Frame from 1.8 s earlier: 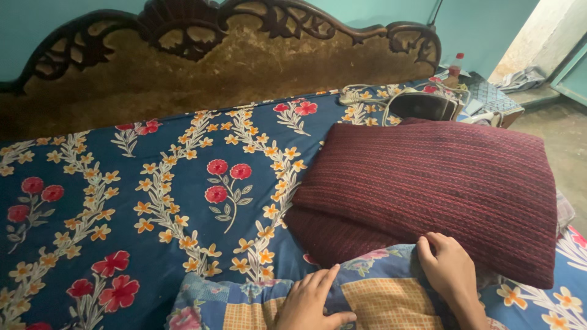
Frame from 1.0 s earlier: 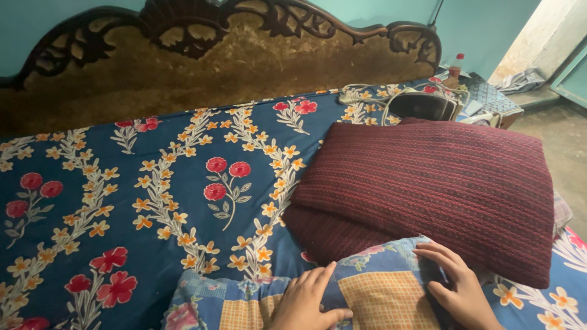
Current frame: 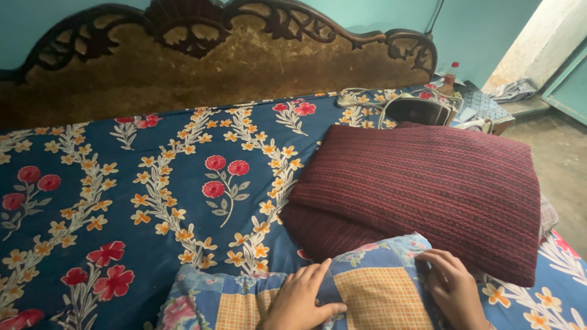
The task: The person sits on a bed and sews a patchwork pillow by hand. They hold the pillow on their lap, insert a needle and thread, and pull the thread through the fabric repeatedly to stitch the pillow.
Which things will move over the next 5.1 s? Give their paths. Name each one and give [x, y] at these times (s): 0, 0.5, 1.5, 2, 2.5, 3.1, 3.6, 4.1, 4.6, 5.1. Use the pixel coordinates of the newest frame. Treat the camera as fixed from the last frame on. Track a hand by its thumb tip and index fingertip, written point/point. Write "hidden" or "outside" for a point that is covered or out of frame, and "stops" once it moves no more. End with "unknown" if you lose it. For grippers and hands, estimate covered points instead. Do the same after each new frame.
blue floral patchwork pillow: [328, 306] [329, 307] [330, 310] [330, 311] [330, 314] [326, 313] [321, 319] outside outside outside
left hand: [342, 311]/[326, 259] [344, 310]/[327, 258] [347, 309]/[328, 257] [347, 309]/[329, 258] [349, 307]/[330, 257] [340, 296]/[339, 275] [337, 294]/[339, 273] [336, 292]/[336, 268] [328, 295]/[324, 275] [329, 305]/[329, 269]
right hand: [433, 275]/[421, 258] [426, 262]/[419, 262] [383, 279]/[399, 255] [392, 273]/[402, 272] [392, 275]/[392, 263] [370, 275]/[380, 275] [368, 282]/[379, 282] [359, 293]/[358, 261] [344, 287]/[357, 286] [344, 290]/[341, 266]

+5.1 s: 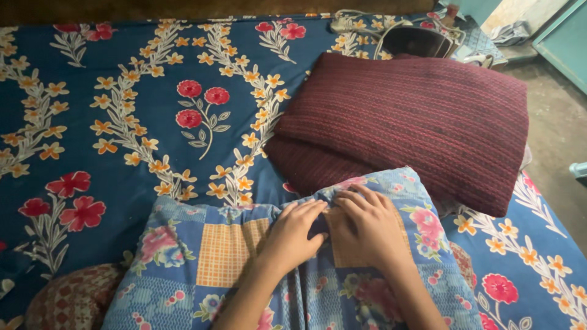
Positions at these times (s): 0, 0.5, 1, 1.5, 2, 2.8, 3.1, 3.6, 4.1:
left hand: [323, 236]/[324, 203] [324, 236]/[325, 202] [322, 239]/[311, 202] [310, 233]/[309, 212] [309, 235]/[308, 213] [297, 241]/[287, 226] [302, 234]/[291, 225] [301, 243]/[293, 223] [275, 286]/[267, 207]
right hand: [339, 222]/[338, 199] [355, 218]/[351, 213] [336, 226]/[335, 199] [327, 221]/[329, 214] [323, 218]/[327, 213] [308, 222]/[315, 220] [312, 222]/[319, 222] [307, 226]/[305, 204] [274, 265]/[282, 202]

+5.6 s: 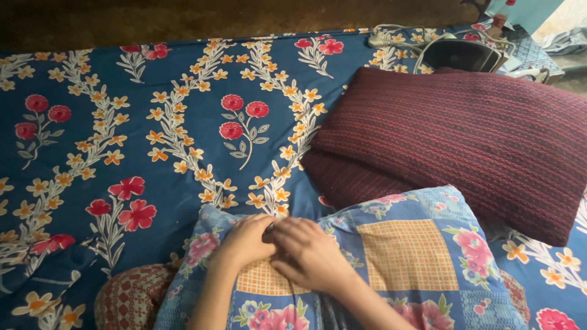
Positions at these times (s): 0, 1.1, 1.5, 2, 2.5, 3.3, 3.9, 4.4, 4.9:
left hand: [270, 245]/[275, 219] [262, 243]/[263, 237] [265, 246]/[263, 231] [247, 269]/[231, 217] [244, 264]/[230, 221] [244, 237]/[214, 210] [233, 218]/[212, 219] [220, 214]/[209, 215] [245, 220]/[237, 212]
right hand: [275, 266]/[274, 235] [270, 254]/[275, 233] [269, 249]/[276, 233] [274, 281]/[273, 217] [273, 276]/[278, 214] [267, 259]/[276, 220] [267, 246]/[273, 218] [269, 240]/[274, 218] [266, 238]/[270, 217]

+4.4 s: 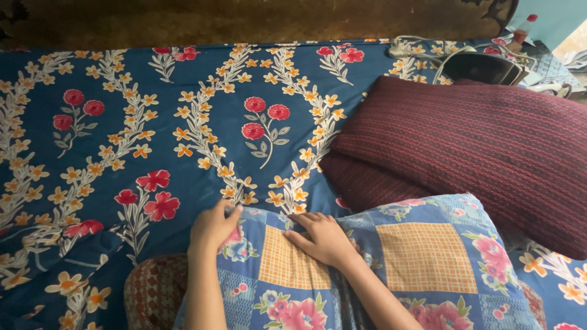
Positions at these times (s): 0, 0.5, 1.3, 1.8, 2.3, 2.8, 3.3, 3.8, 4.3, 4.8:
left hand: [240, 209]/[229, 209] [265, 215]/[256, 208] [267, 219]/[260, 225] [290, 224]/[284, 225] [295, 224]/[288, 229] [302, 226]/[294, 217] [307, 226]/[302, 224] [315, 239]/[306, 218] stops
right hand: [287, 236]/[292, 215] [285, 234]/[289, 214] [293, 236]/[297, 223] [319, 215]/[331, 214] [319, 220]/[334, 231] [318, 215]/[329, 223] [329, 235]/[330, 225] [378, 220]/[384, 199] [380, 213]/[389, 208] [390, 217]/[395, 212]

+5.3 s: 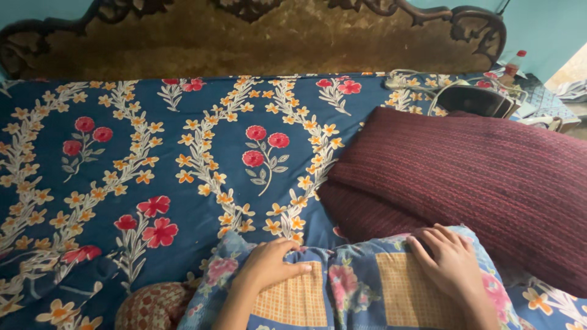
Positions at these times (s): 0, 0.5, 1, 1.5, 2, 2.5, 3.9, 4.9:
blue floral patchwork pillow: [352, 304] [352, 298] [351, 296] [352, 287] [354, 282] [351, 263] [354, 240] [346, 247]
left hand: [309, 270]/[300, 250] [308, 269]/[300, 250] [309, 269]/[298, 249] [306, 262]/[287, 249] [255, 244]/[227, 249] [220, 209]/[210, 218] [366, 246]/[354, 210] [355, 246]/[342, 213]
right hand: [412, 245]/[418, 232] [414, 230]/[423, 240] [427, 233]/[431, 227] [438, 235]/[442, 229] [447, 234]/[459, 238] [473, 206]/[485, 207] [411, 240]/[425, 206] [460, 233]/[461, 232]

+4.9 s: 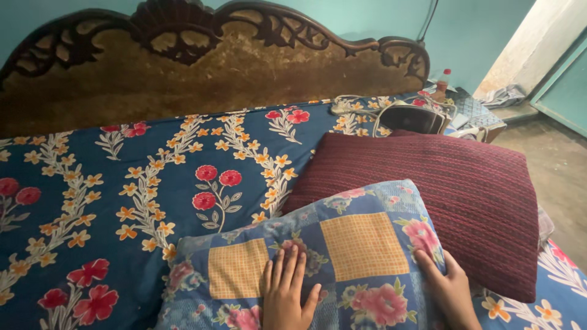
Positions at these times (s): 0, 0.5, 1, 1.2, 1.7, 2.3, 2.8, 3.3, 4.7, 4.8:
left hand: [317, 288]/[301, 253] [315, 287]/[299, 253] [318, 288]/[303, 257] [320, 287]/[306, 252] [458, 305]/[456, 281] [476, 317]/[454, 275] [457, 308]/[408, 235] [446, 308]/[412, 235] [433, 311]/[406, 241] [433, 307]/[406, 242]
right hand: [420, 256]/[422, 253] [465, 247]/[420, 258] [436, 249]/[408, 245] [406, 261]/[413, 242] [372, 280]/[384, 254] [413, 278]/[423, 259] [409, 272]/[402, 255] [425, 223]/[419, 238] [428, 246]/[412, 247] [430, 246]/[416, 248]

